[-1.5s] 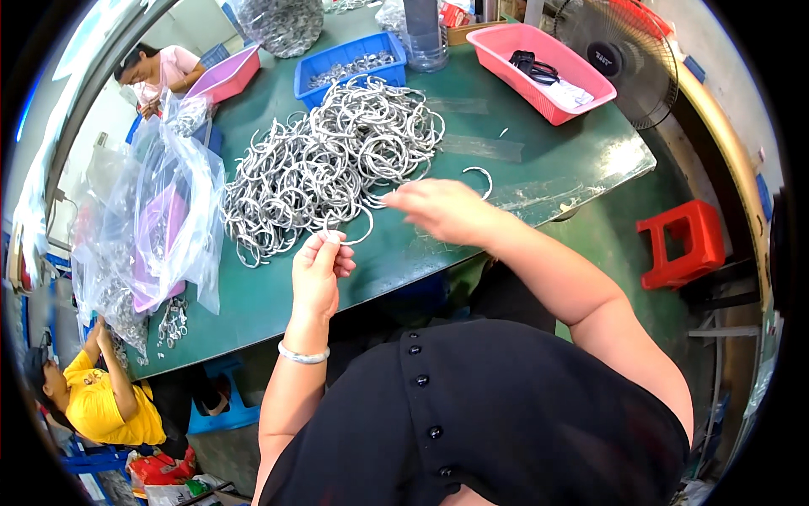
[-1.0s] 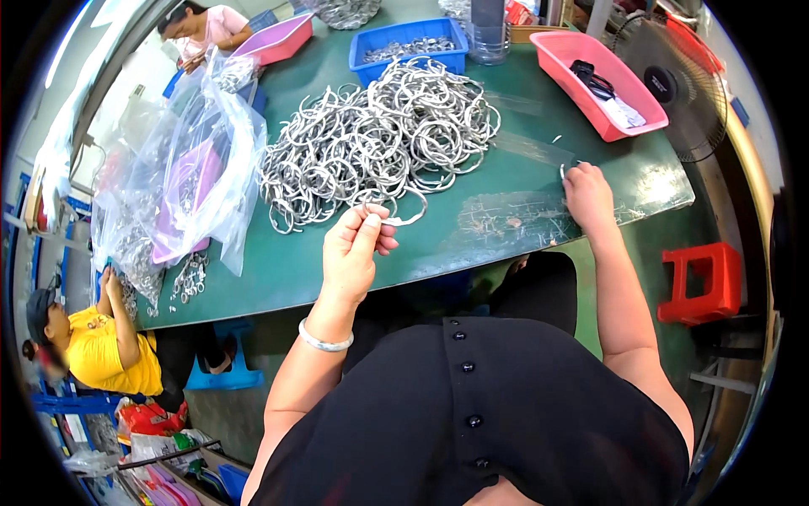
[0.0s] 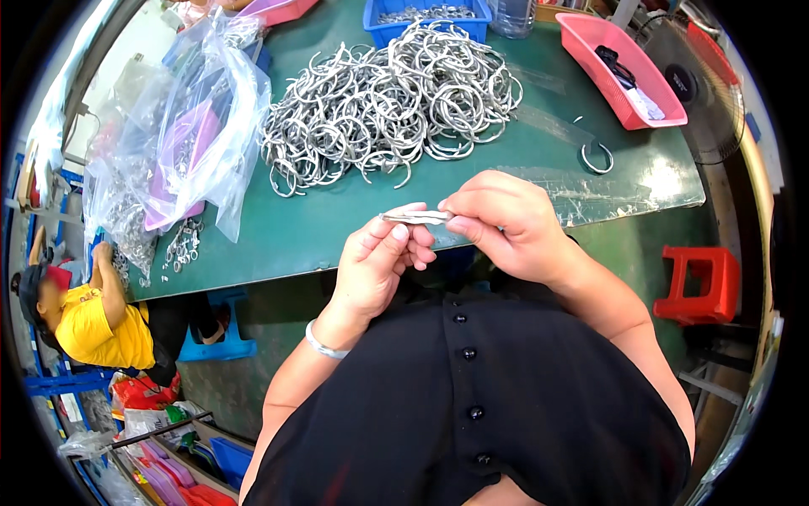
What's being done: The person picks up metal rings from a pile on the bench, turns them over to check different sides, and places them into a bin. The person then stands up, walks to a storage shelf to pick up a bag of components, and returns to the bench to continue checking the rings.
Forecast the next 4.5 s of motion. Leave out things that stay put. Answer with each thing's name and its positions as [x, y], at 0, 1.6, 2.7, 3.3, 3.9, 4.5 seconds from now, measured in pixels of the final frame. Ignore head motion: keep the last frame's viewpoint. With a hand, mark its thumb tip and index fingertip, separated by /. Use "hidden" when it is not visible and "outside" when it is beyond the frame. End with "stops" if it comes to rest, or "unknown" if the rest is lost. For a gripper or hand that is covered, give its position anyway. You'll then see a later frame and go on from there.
silver open metal ring: [417, 218] [448, 212] [408, 207] [218, 156] hidden hidden
left hand: [403, 224]/[423, 212] [439, 221]/[445, 212] [368, 206]/[381, 214] [198, 188]/[210, 184] [159, 160]/[180, 143] [314, 210]/[330, 201]
right hand: [454, 224]/[452, 211] [460, 220]/[446, 229] [457, 225]/[445, 227] [466, 197]/[455, 197] [475, 143]/[471, 131] [414, 105]/[416, 111]

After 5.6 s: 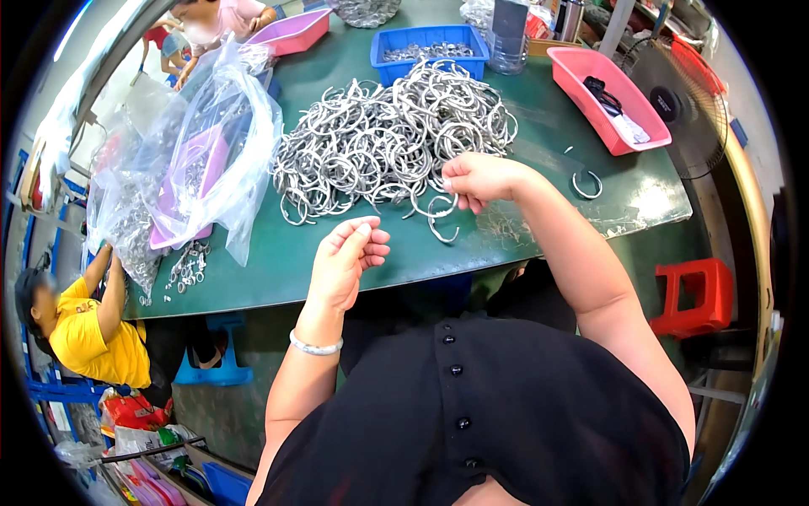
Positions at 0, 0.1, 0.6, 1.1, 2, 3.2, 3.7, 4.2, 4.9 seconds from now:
silver open metal ring: [435, 199] [444, 200] [444, 231] [435, 243] [422, 257] [453, 246] [454, 249] [458, 250] [450, 255]
left hand: [364, 226]/[377, 222] [380, 229]/[391, 225] [416, 229]/[426, 223] [413, 236]/[428, 229] [410, 244]/[423, 224] [419, 259]/[422, 243] [431, 263]/[433, 251] [443, 269]/[442, 254] [446, 257]/[446, 250]
right hand: [446, 184]/[453, 192] [458, 185]/[465, 194] [468, 219]/[474, 228] [459, 263]/[459, 252] [463, 284]/[452, 267] [487, 241]/[483, 227] [478, 243]/[470, 233] [474, 248]/[462, 241] [459, 256]/[446, 259]

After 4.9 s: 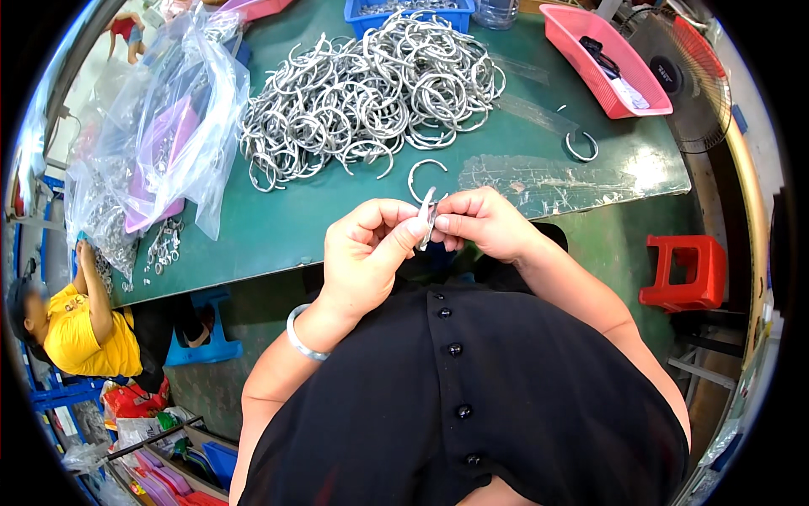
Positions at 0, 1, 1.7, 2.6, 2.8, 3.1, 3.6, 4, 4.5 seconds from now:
silver open metal ring: [427, 219] [406, 210] [393, 213] [399, 212] [398, 211] [404, 213] [410, 217] [418, 217] [565, 122]
left hand: [422, 223]/[421, 215] [371, 217]/[374, 200] [372, 209]/[387, 200] [387, 218]/[406, 222] [383, 216]/[399, 214] [382, 226]/[385, 209] [385, 233]/[382, 211] [387, 233]/[383, 211] [386, 218]/[387, 208]
right hand: [439, 220]/[425, 223] [453, 215]/[447, 202] [429, 232]/[433, 212] [415, 217]/[419, 212] [424, 215]/[424, 207] [447, 210]/[443, 200] [454, 214]/[451, 202] [461, 211]/[457, 200] [574, 126]/[570, 128]

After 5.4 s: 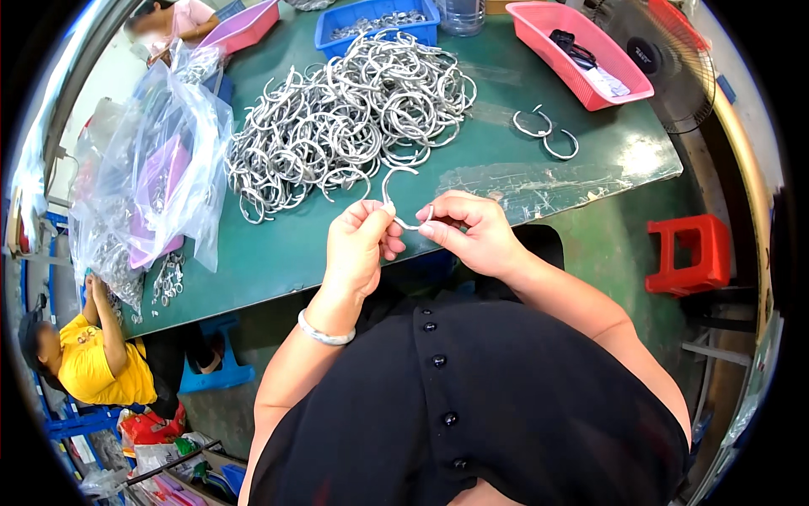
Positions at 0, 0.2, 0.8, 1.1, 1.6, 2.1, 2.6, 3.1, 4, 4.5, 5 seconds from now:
silver open metal ring: [403, 199] [401, 205] [411, 226] [411, 227] [396, 231] [389, 236] [383, 240] [407, 233] [423, 227] [423, 224] [426, 231]
left hand: [388, 204]/[388, 211] [381, 211]/[386, 204] [372, 223]/[375, 232] [374, 229]/[376, 237] [371, 236]/[367, 228] [369, 242]/[363, 230] [374, 244]/[372, 233] [379, 254]/[371, 247] [403, 245]/[400, 239] [410, 239]/[406, 229] [393, 260]/[396, 253]
right hand: [426, 230]/[426, 222] [421, 225]/[429, 223] [437, 199]/[439, 221] [437, 195]/[433, 218] [428, 236]/[421, 223] [427, 246]/[416, 234] [413, 250]/[403, 237] [445, 223]/[436, 210] [438, 226]/[423, 221] [434, 229]/[421, 229] [448, 212]/[438, 195]

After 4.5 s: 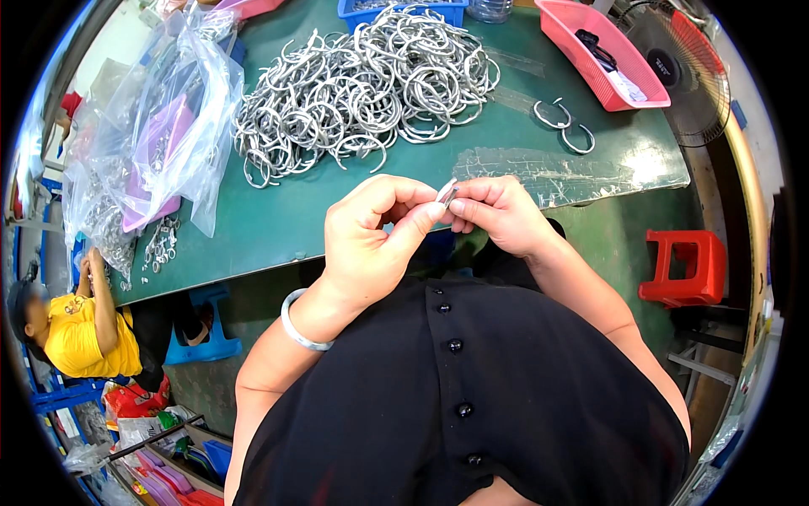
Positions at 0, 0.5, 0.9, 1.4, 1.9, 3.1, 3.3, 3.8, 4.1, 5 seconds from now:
silver open metal ring: [445, 197] [449, 205] [442, 209] [373, 198] hidden hidden hidden hidden hidden hidden
silver open metal ring: hidden hidden hidden hidden hidden [401, 193] [400, 196] [411, 201] [422, 204] [426, 202]
left hand: [435, 209]/[432, 198] [412, 231]/[418, 223] [399, 237]/[412, 231] [331, 199]/[329, 191] [151, 137]/[153, 137] [367, 190]/[376, 176] [364, 194]/[374, 177] [371, 217]/[373, 201] [394, 222]/[396, 205] [421, 205]/[427, 192]
right hand: [453, 205]/[439, 204] [470, 188]/[462, 170] [469, 193]/[462, 177] [444, 190]/[436, 175] [447, 114]/[450, 109] [434, 206]/[436, 195] [433, 212]/[433, 198] [448, 200]/[441, 184] [447, 194]/[434, 184] [438, 206]/[422, 208]

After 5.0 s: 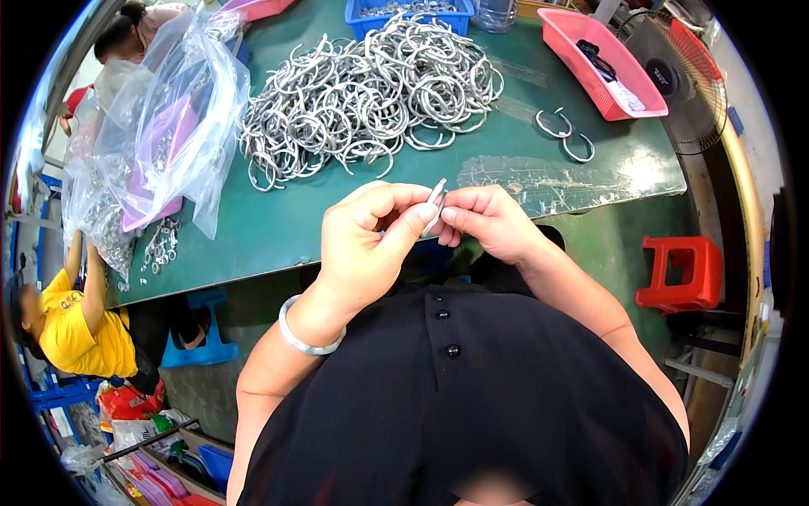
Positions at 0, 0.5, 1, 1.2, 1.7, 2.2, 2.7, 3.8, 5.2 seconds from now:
left hand: [432, 210]/[437, 198] [406, 246]/[421, 233] [405, 237]/[416, 224] [403, 231]/[413, 218] [406, 230]/[416, 216] [407, 240]/[413, 216] [419, 226]/[428, 220] [432, 238]/[436, 229] [405, 227]/[419, 228]
right hand: [444, 212]/[428, 214] [464, 192]/[453, 174] [467, 195]/[461, 177] [465, 195]/[462, 178] [461, 194]/[451, 174] [452, 184]/[442, 172] [436, 184]/[424, 175] [435, 207]/[417, 180] [447, 193]/[434, 184]

